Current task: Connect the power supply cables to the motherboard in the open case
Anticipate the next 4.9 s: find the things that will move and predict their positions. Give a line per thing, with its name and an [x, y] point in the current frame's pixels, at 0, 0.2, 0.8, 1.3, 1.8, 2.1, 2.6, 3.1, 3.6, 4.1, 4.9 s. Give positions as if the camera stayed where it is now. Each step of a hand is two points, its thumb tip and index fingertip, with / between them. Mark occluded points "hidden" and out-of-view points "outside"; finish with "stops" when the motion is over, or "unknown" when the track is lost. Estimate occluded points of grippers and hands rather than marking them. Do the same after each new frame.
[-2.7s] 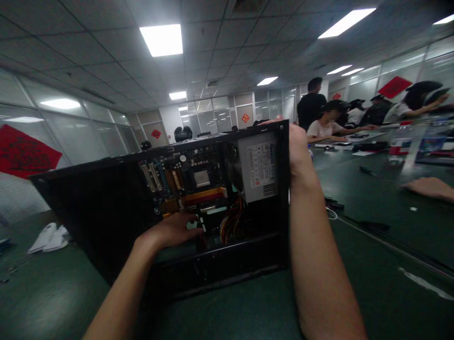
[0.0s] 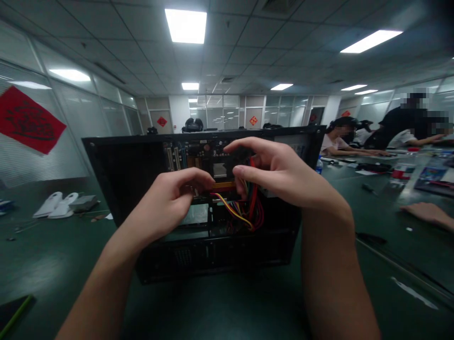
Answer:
multicolored power supply cable bundle: [250, 203] [252, 198] [234, 208] [232, 208] [222, 207] [216, 214] [215, 220] [216, 220] [217, 218] [215, 217] [215, 221]
left hand: [193, 196]/[214, 188] [209, 199]/[217, 189] [210, 192]/[215, 164] [212, 189]/[220, 168] [209, 184]/[211, 177] [211, 196]/[217, 192] [213, 206]/[219, 205] [213, 205]/[215, 203] [213, 205]/[215, 204] [212, 208]/[211, 203] [211, 211]/[212, 215]
right hand: [231, 171]/[217, 150] [235, 161]/[223, 135] [223, 183]/[202, 159] [222, 175]/[203, 161] [226, 184]/[208, 169] [226, 195]/[224, 196] [225, 212]/[222, 211] [226, 215]/[222, 212] [227, 214]/[224, 210] [226, 215]/[221, 210] [221, 209]/[218, 209]

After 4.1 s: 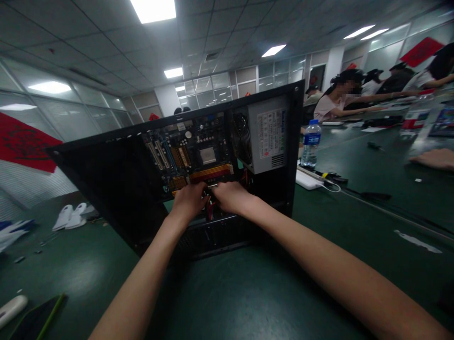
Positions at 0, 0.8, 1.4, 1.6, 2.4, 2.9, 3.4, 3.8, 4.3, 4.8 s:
left hand: [206, 197]/[206, 191] [206, 199]/[208, 202] [204, 195]/[204, 205] [207, 196]/[205, 206] [208, 195]/[208, 204] [211, 194]/[208, 206] [209, 195]/[206, 207] [206, 196]/[205, 206] [208, 186]/[211, 193] [208, 194]/[205, 206]
right hand: [221, 200]/[216, 196] [214, 196]/[212, 196] [217, 198]/[218, 196] [216, 197]/[214, 194] [219, 198]/[219, 196] [219, 199]/[218, 196] [217, 200]/[218, 197] [216, 197]/[209, 190] [210, 191]/[211, 186] [220, 191]/[220, 190]

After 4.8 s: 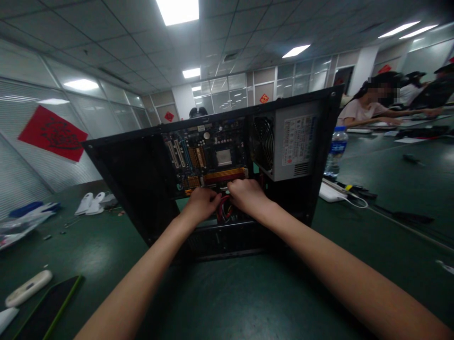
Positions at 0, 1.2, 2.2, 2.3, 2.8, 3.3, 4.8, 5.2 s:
left hand: [221, 195]/[217, 207] [222, 196]/[219, 206] [219, 197]/[224, 193] [219, 197]/[225, 193] [220, 199]/[224, 199] [220, 200]/[220, 207] [222, 199]/[225, 191] [221, 201]/[225, 193]

